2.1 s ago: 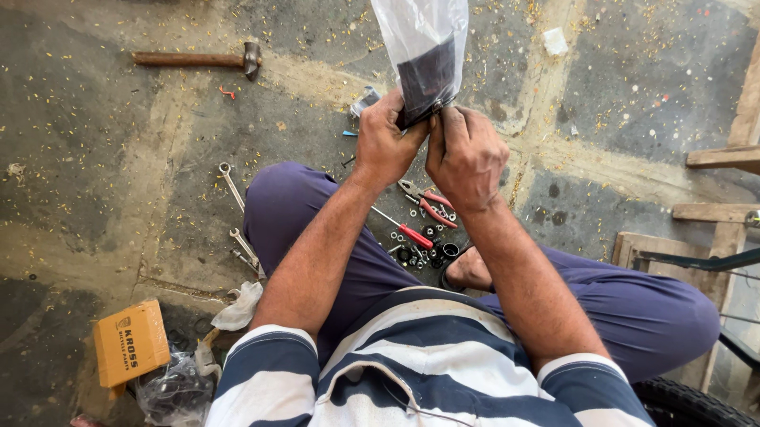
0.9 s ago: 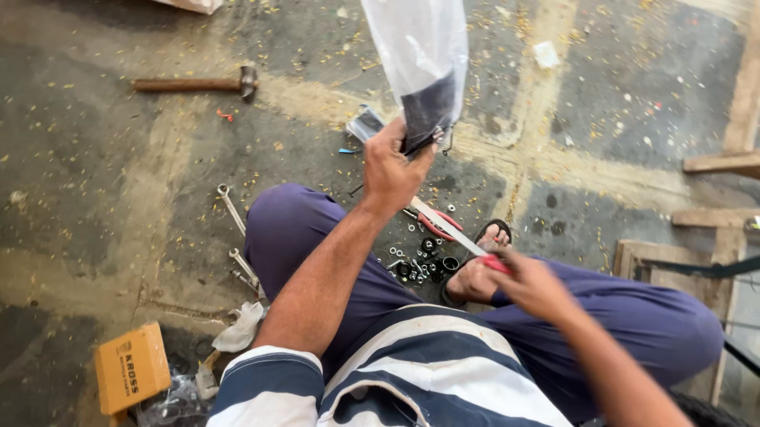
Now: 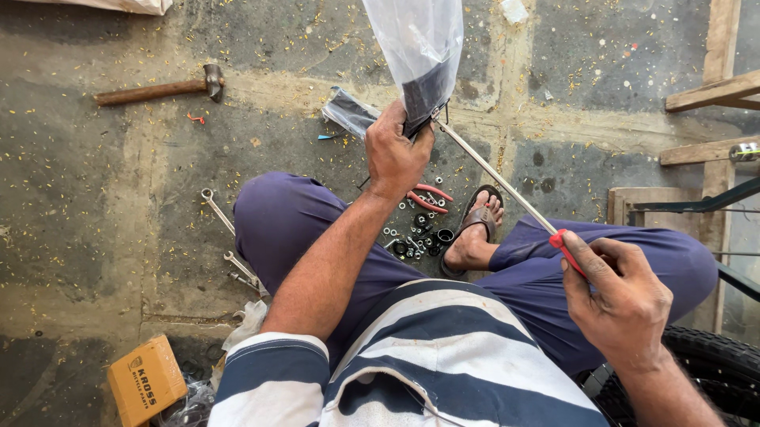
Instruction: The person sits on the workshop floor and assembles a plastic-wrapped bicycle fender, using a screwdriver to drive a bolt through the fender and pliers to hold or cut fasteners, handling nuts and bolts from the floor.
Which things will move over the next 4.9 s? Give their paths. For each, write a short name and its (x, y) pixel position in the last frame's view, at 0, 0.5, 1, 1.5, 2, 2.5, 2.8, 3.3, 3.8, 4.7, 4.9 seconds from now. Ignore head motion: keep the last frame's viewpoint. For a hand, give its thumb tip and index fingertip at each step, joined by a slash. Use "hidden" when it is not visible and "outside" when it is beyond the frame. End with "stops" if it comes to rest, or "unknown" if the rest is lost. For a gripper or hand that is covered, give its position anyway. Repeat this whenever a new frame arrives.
plastic-wrapped black bicycle fender with wire stay: (425, 90) (428, 96) (432, 97) (441, 92) (435, 100) (435, 101) (439, 96) (425, 101) (409, 105) stops
long red-handled screwdriver: (532, 212) (524, 220) (526, 205) (521, 194) (520, 226) (519, 222) (531, 212) (515, 222) (500, 224) (499, 228) (494, 224)
left hand: (428, 122)/(422, 111) (430, 124)/(424, 111) (438, 124)/(427, 114) (437, 128)/(432, 110) (438, 131)/(425, 118) (440, 131)/(426, 114) (445, 128)/(429, 120) (430, 133)/(419, 115) (420, 139)/(411, 117) stops
right hand: (565, 258)/(570, 233) (557, 270)/(557, 236) (548, 227)/(569, 205) (537, 207)/(556, 188) (555, 258)/(553, 238) (552, 260)/(554, 238) (568, 239)/(562, 225) (552, 258)/(550, 237) (539, 267)/(537, 243) (530, 278)/(537, 244) (532, 270)/(533, 246)

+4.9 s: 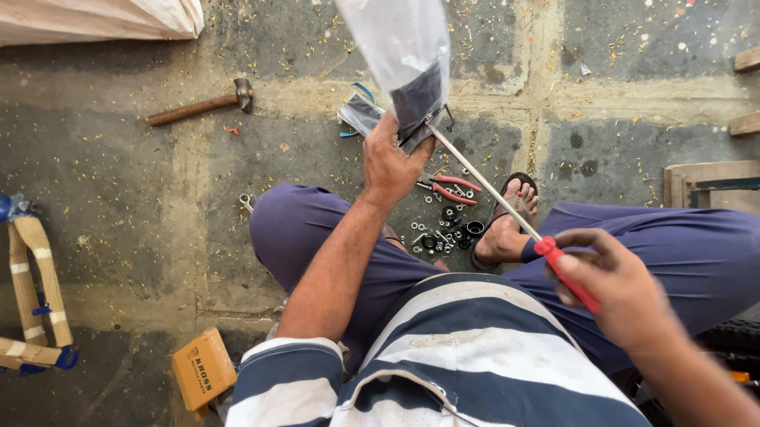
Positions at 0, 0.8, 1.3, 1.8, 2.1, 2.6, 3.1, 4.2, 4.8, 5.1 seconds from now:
plastic-wrapped black bicycle fender with wire stay: (417, 97) (414, 110) (412, 112) (408, 116) (407, 117) (411, 117) (409, 120) (461, 130) (468, 137) (456, 129)
long red-handled screwdriver: (515, 215) (531, 216) (514, 217) (510, 222) (510, 220) (515, 221) (511, 219) (557, 124) (546, 140) (544, 138)
left hand: (431, 134)/(418, 108) (440, 124)/(425, 110) (438, 127)/(423, 110) (433, 132)/(417, 113) (434, 133)/(418, 114) (431, 135)/(416, 115) (431, 135)/(420, 114) (471, 222)/(521, 113) (478, 226)/(524, 126) (461, 201)/(496, 129)
right hand: (560, 262)/(562, 236) (568, 263)/(564, 247) (554, 270)/(560, 245) (558, 269)/(564, 252) (556, 268)/(567, 248) (561, 270)/(559, 250) (564, 281)/(579, 251) (508, 209)/(546, 178) (506, 214)/(546, 190) (509, 206)/(549, 185)

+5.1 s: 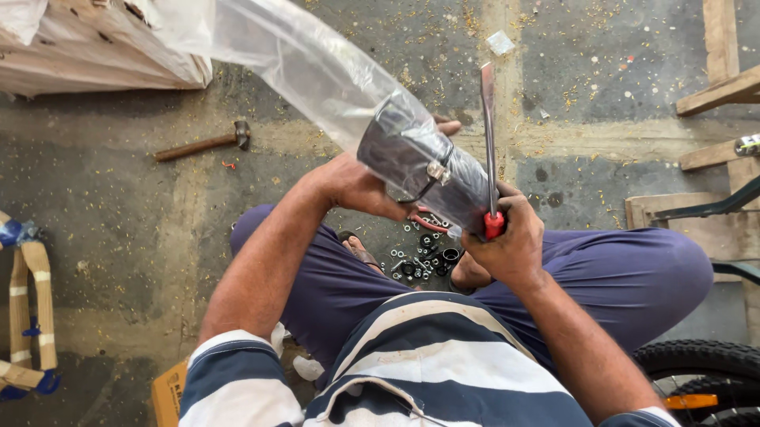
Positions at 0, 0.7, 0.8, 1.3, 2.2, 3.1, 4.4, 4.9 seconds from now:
plastic-wrapped black bicycle fender with wire stay: (412, 155) (382, 148) (386, 149) (406, 152) (407, 149) (414, 155) (407, 156) (407, 157)
long red-handled screwdriver: (490, 164) (434, 172) (434, 171) (440, 167) (488, 248) (487, 247) (489, 252) (480, 254)
left hand: (416, 217)/(442, 154) (408, 173)/(390, 156) (411, 175)/(394, 158) (427, 175)/(416, 159) stops
right hand: (466, 225)/(496, 204) (404, 196)/(431, 183) (403, 196)/(431, 184) (410, 193)/(433, 179) (522, 303)/(522, 273) (525, 302)/(527, 276) (519, 310)/(524, 274) (509, 313)/(515, 276)

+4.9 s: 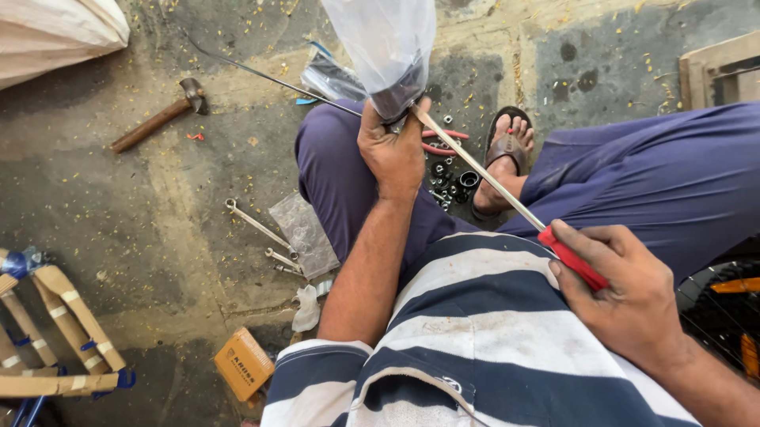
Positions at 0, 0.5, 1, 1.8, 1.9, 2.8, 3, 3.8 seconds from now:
plastic-wrapped black bicycle fender with wire stay: (397, 88) (402, 83) (403, 82) (391, 73) (386, 74) (389, 77) stops
long red-handled screwdriver: (511, 199) (511, 201) (513, 197) (522, 183) (519, 184) (506, 184) stops
left hand: (424, 101)/(408, 90) (425, 99)/(410, 89) (426, 98)/(412, 92) (415, 96)/(396, 84) (412, 94)/(392, 83) (417, 92)/(400, 80) stops
right hand: (554, 264)/(559, 221) (560, 257)/(557, 222) (560, 247)/(552, 217) (566, 254)/(575, 212) (564, 249)/(572, 212) (548, 243)/(556, 207) stops

